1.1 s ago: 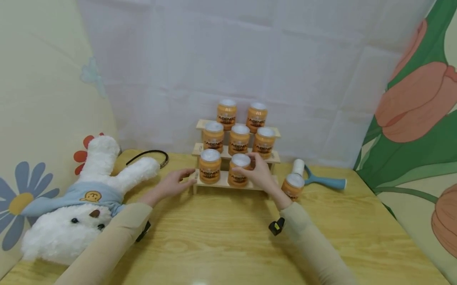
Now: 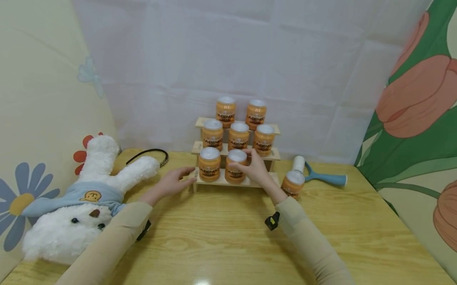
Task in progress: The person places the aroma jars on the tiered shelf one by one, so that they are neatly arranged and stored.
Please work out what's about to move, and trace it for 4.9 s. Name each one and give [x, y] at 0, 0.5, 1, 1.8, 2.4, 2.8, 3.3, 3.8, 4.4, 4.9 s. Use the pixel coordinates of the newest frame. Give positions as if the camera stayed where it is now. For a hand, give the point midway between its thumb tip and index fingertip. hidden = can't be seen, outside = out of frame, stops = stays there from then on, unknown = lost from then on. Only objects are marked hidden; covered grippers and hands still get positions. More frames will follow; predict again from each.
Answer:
orange aroma jar: [292, 184] [292, 184] [292, 184] [292, 184] [292, 187] [292, 187] [293, 190] [293, 191] [292, 194] [289, 197]
right hand: [221, 157] [222, 157] [235, 159] [270, 164] [279, 172] [278, 175] [279, 178] [278, 181] [278, 185] [276, 186]

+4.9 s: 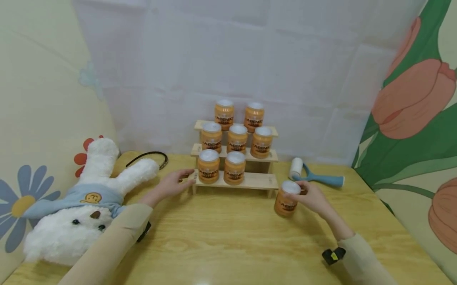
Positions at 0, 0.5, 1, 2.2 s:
orange aroma jar: [287, 198] [282, 184] [269, 176] [263, 170]
right hand: [274, 187] [267, 174] [255, 166] [249, 161]

